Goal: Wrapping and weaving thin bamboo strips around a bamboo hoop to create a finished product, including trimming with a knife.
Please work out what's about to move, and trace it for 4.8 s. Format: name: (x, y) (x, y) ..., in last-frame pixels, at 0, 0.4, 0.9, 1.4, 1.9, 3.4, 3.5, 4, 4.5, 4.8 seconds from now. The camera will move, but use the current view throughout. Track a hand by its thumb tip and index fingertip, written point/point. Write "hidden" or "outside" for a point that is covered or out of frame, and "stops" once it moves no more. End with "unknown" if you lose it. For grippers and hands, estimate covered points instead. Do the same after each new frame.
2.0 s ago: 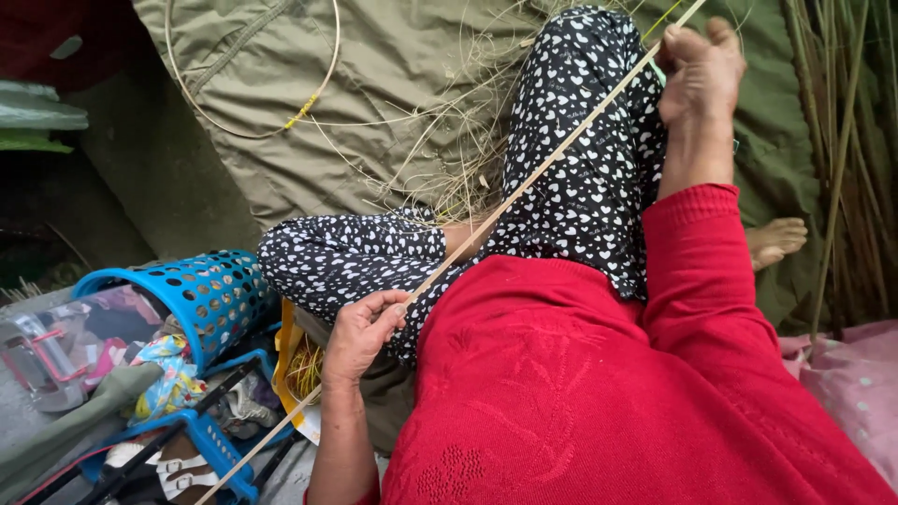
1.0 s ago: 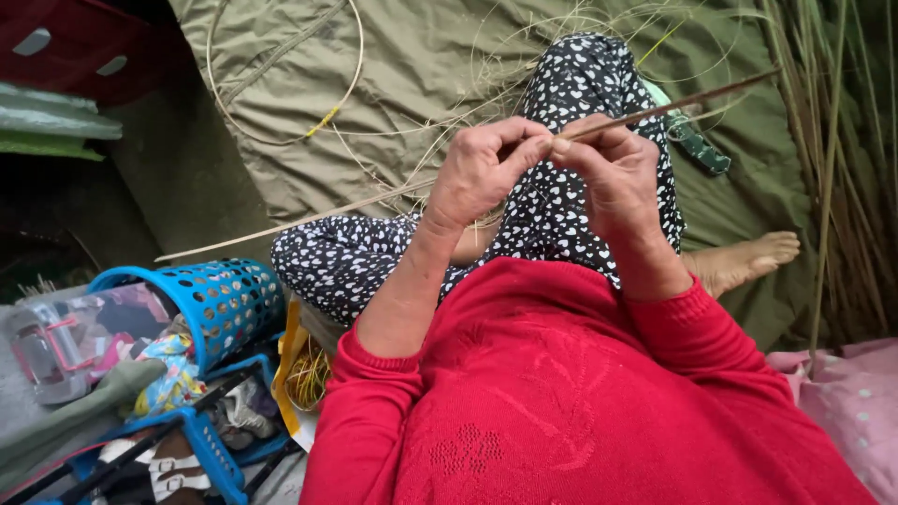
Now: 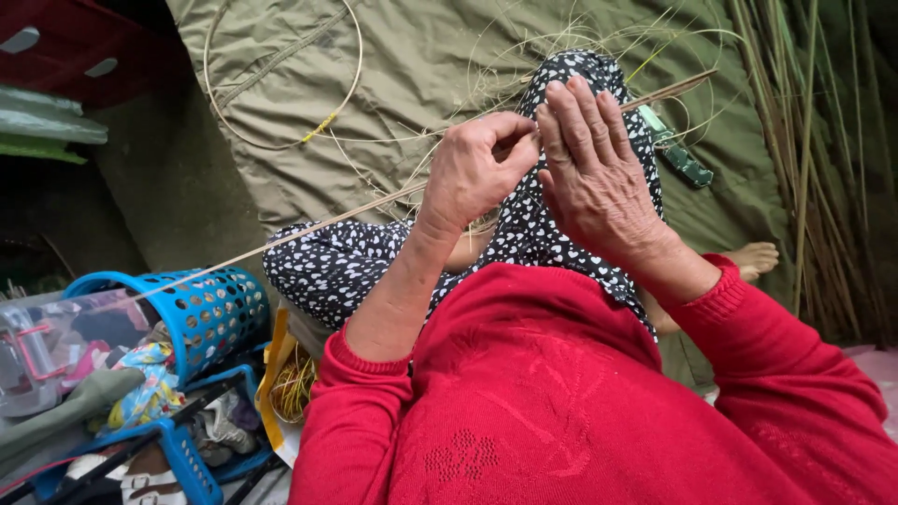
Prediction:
long thin bamboo strip: (414, 189) (415, 186) (343, 216) (324, 187) (317, 169) (207, 205) (219, 207) (305, 208) (318, 206) (336, 195)
knife with dark green handle: (676, 153) (676, 153) (676, 153) (676, 153) (676, 153) (676, 153) (676, 153) (676, 153) (676, 153) (570, 175)
left hand: (536, 143)/(539, 134) (543, 148)/(540, 145) (539, 142)/(533, 130) (528, 128)/(522, 129) (540, 118)/(521, 126) (330, 118)/(322, 112) (342, 121)/(333, 108) (387, 145)/(391, 131) (388, 172)/(405, 161) (405, 169)/(412, 155)
right hand: (543, 170)/(542, 103) (594, 129)/(593, 80) (565, 124)/(572, 84) (596, 114)/(599, 136) (589, 117)/(591, 129) (527, 140)/(518, 141) (497, 152)/(486, 139) (631, 32)/(615, 53) (663, 148)/(680, 132) (659, 165)/(682, 152)

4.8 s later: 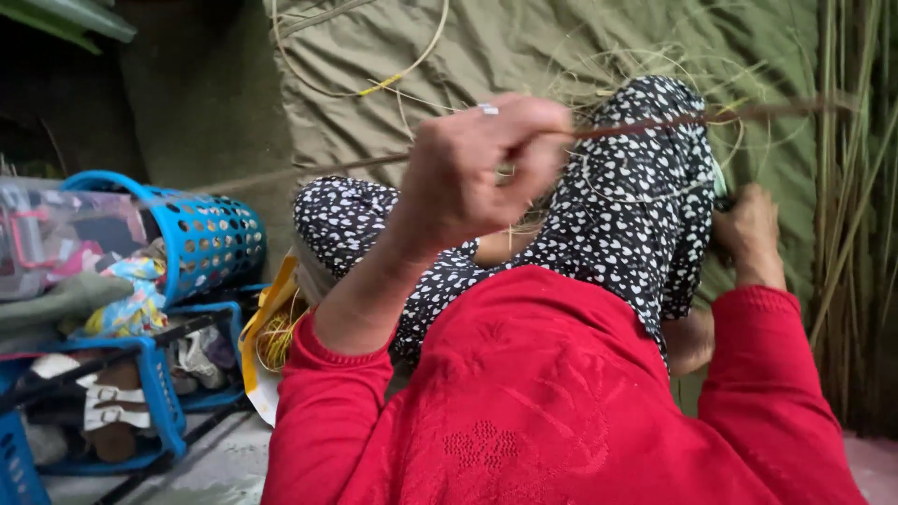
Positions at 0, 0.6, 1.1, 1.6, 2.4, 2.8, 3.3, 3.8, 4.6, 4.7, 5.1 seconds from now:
long thin bamboo strip: (463, 147) (418, 130) (402, 224) (392, 248) (400, 251) (410, 242) (412, 239) (404, 233) (416, 241) (416, 240) (424, 238)
knife with dark green handle: (721, 196) (726, 287) (612, 189) (603, 233) (603, 233) (606, 234) (602, 224) (661, 205) (603, 218) (607, 214) (610, 213)
left hand: (547, 141)/(564, 128) (496, 89)/(516, 79) (517, 173)/(544, 136) (565, 188)/(608, 160) (588, 215)/(588, 186) (588, 211)/(578, 197) (587, 207)/(600, 187) (566, 161)/(592, 129) (585, 179)/(613, 177) (592, 176)/(608, 176) (598, 176)/(609, 142)
right hand: (711, 210)/(736, 203) (838, 188)/(815, 184) (604, 176)/(703, 75) (598, 223)/(672, 115) (600, 229)/(643, 145) (596, 227)/(608, 158) (603, 224)/(605, 163) (652, 184)/(696, 89) (597, 202)/(656, 111) (601, 200)/(651, 114) (604, 194)/(631, 122)

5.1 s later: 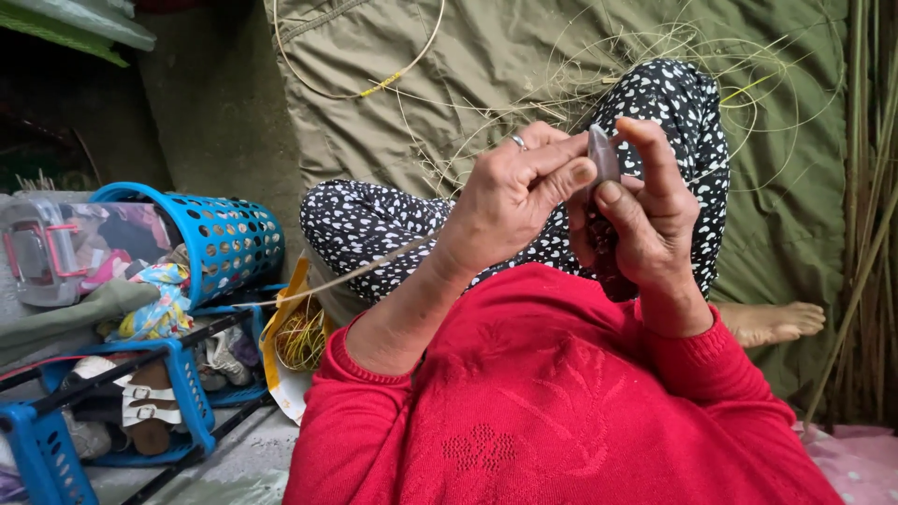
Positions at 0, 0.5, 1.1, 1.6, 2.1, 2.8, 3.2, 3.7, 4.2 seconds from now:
knife with dark green handle: (606, 210) (598, 215) (603, 210) (609, 203) (594, 212) (618, 220) (627, 222) (663, 208) (611, 215)
left hand: (590, 174)/(601, 139) (582, 186)/(585, 198) (585, 178)/(602, 159) (594, 170)/(597, 154) (561, 163)/(595, 137) (587, 188)/(603, 161) (593, 194)/(601, 172) (584, 171)/(594, 151) (585, 183)/(608, 154)
right hand: (599, 192)/(624, 118) (593, 203)/(617, 120) (600, 195)/(607, 135) (620, 179)/(617, 127) (586, 196)/(628, 100) (605, 208)/(607, 134) (615, 212)/(602, 155) (654, 184)/(658, 114) (611, 191)/(611, 126)

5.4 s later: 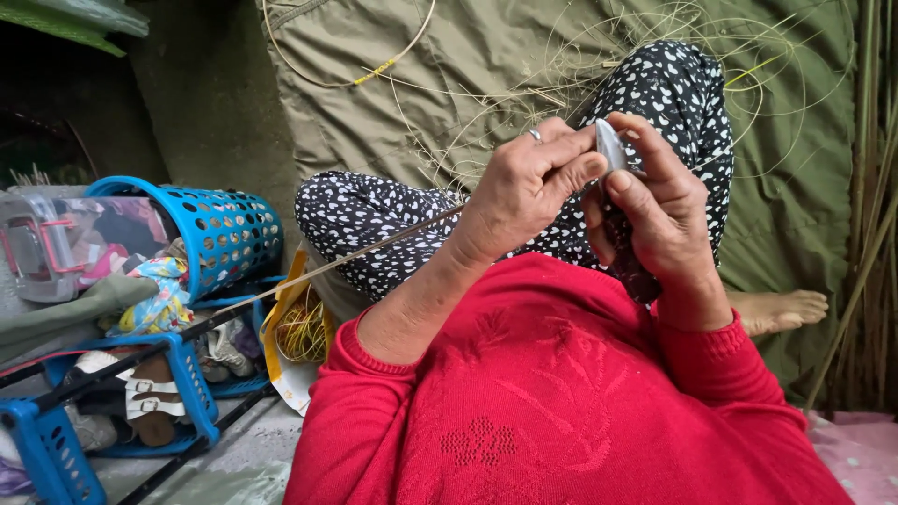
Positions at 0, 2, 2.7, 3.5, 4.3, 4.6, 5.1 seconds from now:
long thin bamboo strip: (414, 229) (346, 143) (515, 114) (490, 125) (446, 114) (461, 113) (440, 159)
knife with dark green handle: (622, 206) (558, 189) (514, 213) (365, 226) (432, 230) (450, 223) (488, 156)
left hand: (600, 162)/(612, 139) outside (234, 193)/(252, 183) (268, 199)/(274, 196) (398, 234)/(406, 231) (411, 228)/(420, 233) (315, 315)/(322, 308)
right hand: (624, 176)/(616, 114) (569, 147)/(545, 86) (519, 158)/(496, 141) (352, 183)/(347, 186) (419, 196)/(411, 196) (439, 188)/(427, 188) (486, 109)/(474, 114)

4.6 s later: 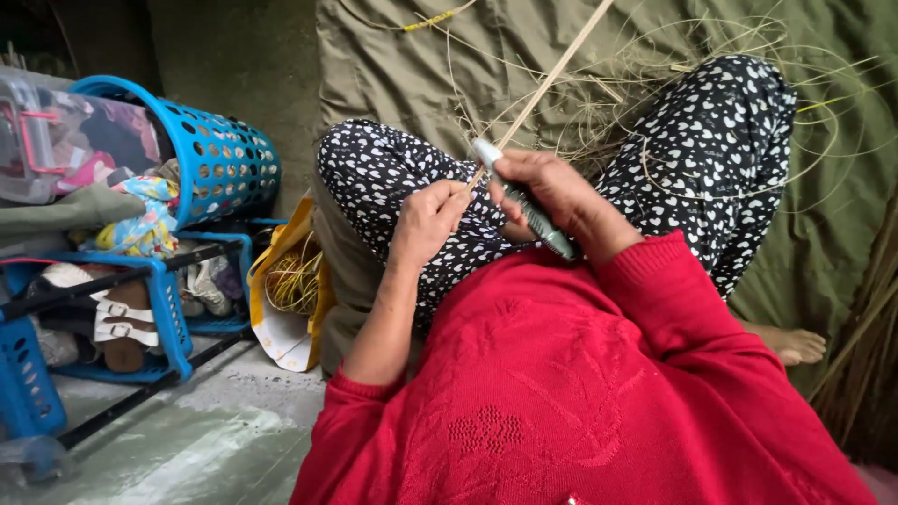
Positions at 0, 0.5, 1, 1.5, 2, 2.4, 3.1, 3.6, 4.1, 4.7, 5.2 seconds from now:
long thin bamboo strip: (544, 87) (510, 131) (485, 152) (494, 126) (484, 153) (441, 140) (426, 139) (443, 104) (395, 195) (569, 233) (569, 199)
knife with dark green handle: (521, 199) (583, 136) (759, 95) (868, 108) (873, 167) (856, 175) (822, 189) stops
left hand: (464, 199)/(472, 205) (342, 271)/(349, 265) (193, 297)/(197, 288) (100, 264)/(100, 258) (84, 242)/(63, 237) (87, 232)/(85, 229) (80, 216)/(80, 186) (185, 183)/(185, 136) (227, 203)/(235, 178) (497, 177)/(512, 182) (492, 146)/(532, 155)
right hand: (502, 162)/(488, 161) (576, 87)/(562, 90) (784, 21)/(774, 18) outside outside (866, 183)/(894, 163) (638, 270)/(631, 266) (656, 303)/(649, 293) (729, 290)/(728, 259) (611, 240)/(616, 230) (591, 238)/(592, 241)

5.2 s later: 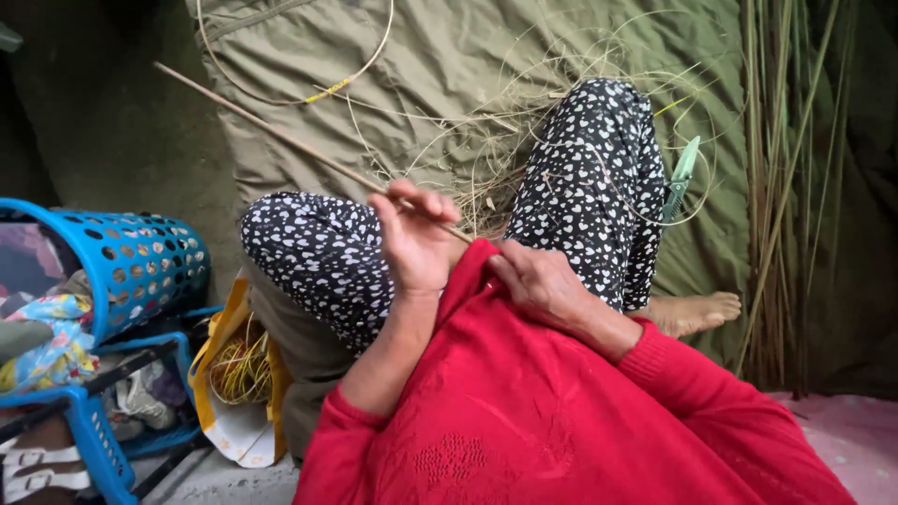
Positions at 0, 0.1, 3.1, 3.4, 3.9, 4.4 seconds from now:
long thin bamboo strip: (456, 233) (425, 215) hidden (305, 268) (486, 251) (380, 231)
left hand: (371, 201)/(411, 201) (369, 199)/(415, 205) outside (419, 221)/(423, 233) (486, 248)/(479, 241) (252, 207)/(293, 207)
right hand: (489, 263)/(493, 265) (485, 259)/(491, 263) (507, 258)/(494, 240) (523, 252)/(508, 242) (488, 268)/(492, 244) (482, 270)/(477, 252)

